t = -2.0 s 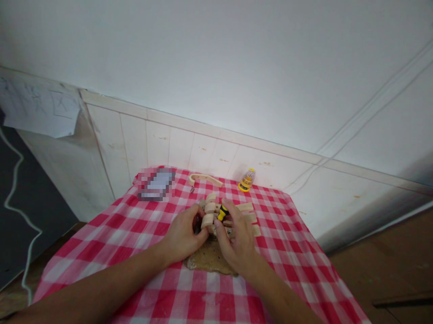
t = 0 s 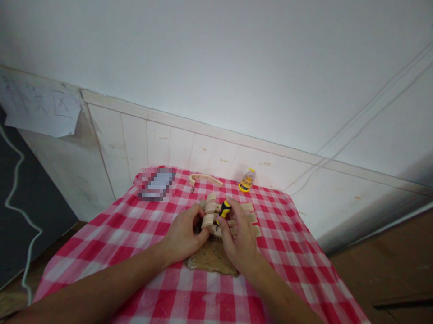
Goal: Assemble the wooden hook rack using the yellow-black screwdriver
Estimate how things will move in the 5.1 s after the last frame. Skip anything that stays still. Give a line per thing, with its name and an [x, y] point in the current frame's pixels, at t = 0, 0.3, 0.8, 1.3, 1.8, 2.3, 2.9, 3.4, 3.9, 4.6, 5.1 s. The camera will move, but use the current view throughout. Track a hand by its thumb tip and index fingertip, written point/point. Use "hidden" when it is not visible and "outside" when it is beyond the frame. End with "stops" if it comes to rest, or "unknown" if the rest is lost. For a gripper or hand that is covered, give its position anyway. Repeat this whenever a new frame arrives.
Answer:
yellow-black screwdriver: [225, 211] [224, 210] [226, 210] [224, 211] [225, 209] [224, 213] [226, 212] [225, 212] [225, 213] [248, 207] [248, 214]
right hand: [222, 217]/[226, 196] [221, 216]/[225, 197] [220, 217]/[227, 197] [223, 220]/[226, 198] [224, 218]/[227, 197] [222, 218]/[224, 200] [224, 219]/[227, 199] [223, 217]/[225, 198] [222, 217]/[225, 198] [246, 209]/[254, 192] [246, 214]/[256, 197]

